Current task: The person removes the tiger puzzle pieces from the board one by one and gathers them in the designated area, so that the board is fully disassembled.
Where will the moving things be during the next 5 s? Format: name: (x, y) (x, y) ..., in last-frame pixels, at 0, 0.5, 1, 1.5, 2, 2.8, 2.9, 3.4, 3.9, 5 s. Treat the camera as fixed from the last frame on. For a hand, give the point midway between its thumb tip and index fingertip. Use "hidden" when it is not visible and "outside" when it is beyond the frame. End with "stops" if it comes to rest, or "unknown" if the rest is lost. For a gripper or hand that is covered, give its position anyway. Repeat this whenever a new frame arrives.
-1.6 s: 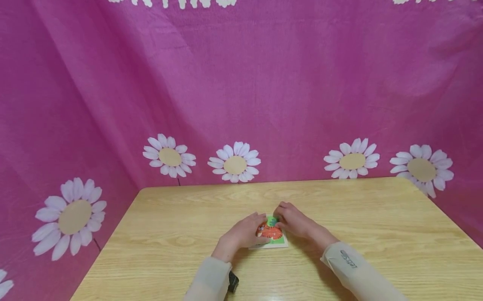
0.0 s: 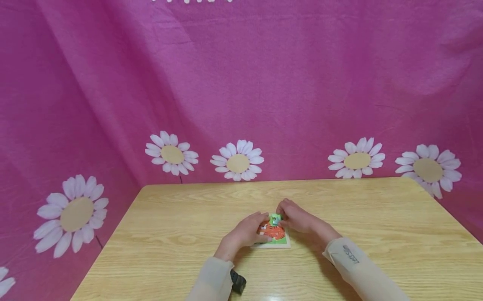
green puzzle piece with dark leaves: (276, 220) (277, 219) (277, 219) (283, 219) (293, 218) (307, 218) (307, 218) (307, 218) (307, 219) hidden
right hand: (280, 216) (281, 213) (282, 211) (286, 211) (295, 211) (309, 211) (308, 212) (309, 212) (308, 213) (288, 219)

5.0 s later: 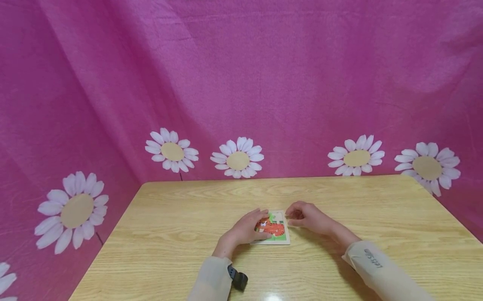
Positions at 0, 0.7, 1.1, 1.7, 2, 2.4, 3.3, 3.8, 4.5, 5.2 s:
orange puzzle piece with tiger's back: (279, 227) (278, 228) (278, 227) (277, 226) (277, 226) (277, 226) (278, 227) (278, 226) (282, 223) (293, 220)
right hand: (288, 216) (279, 221) (279, 221) (281, 221) (281, 219) (281, 219) (281, 220) (280, 220) (287, 216) (297, 215)

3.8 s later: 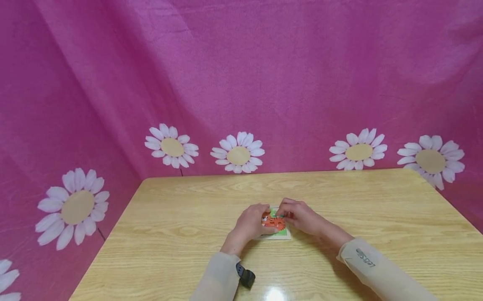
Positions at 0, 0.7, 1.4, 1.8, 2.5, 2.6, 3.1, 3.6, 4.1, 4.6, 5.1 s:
orange puzzle piece with tiger's back: (279, 222) (283, 218) (294, 216) (303, 215) (317, 215) (318, 215) (322, 214) stops
right hand: (281, 215) (287, 212) (298, 210) (305, 209) (317, 209) (319, 209) (324, 208) (325, 207) (326, 205) (325, 205) (322, 206)

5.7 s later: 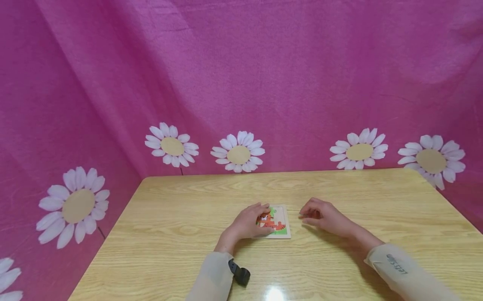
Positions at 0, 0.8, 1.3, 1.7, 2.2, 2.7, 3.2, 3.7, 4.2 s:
orange and green corner puzzle piece: (281, 229) (279, 228) (279, 229) (279, 228) (282, 227) (288, 225) (298, 223) (309, 218) (321, 216)
right hand: (301, 215) (281, 224) (281, 224) (283, 222) (284, 219) (289, 216) (300, 214) (310, 211) (322, 209)

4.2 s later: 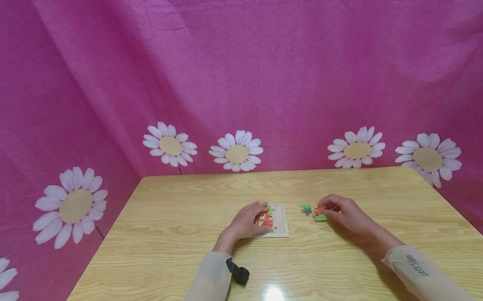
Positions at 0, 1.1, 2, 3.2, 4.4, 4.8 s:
orange and green corner puzzle piece: (319, 215) (339, 211) (342, 210) (342, 210) hidden (342, 210)
right hand: (320, 207) (339, 203) (342, 202) (339, 202) (307, 209) (289, 208)

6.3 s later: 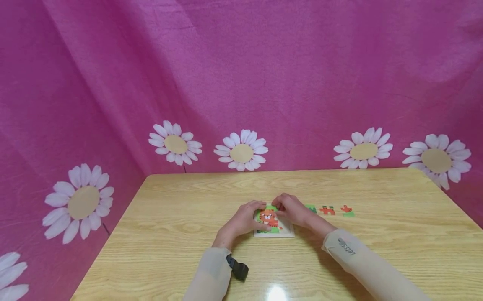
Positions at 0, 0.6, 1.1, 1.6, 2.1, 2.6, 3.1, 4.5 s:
green puzzle piece with tiger's ear: (272, 210) (271, 209) (271, 209) (274, 209) (283, 212) (292, 216) (301, 219) (314, 224)
right hand: (275, 207) (276, 205) (276, 204) (281, 203) (289, 205) (297, 209) (305, 212) (318, 219)

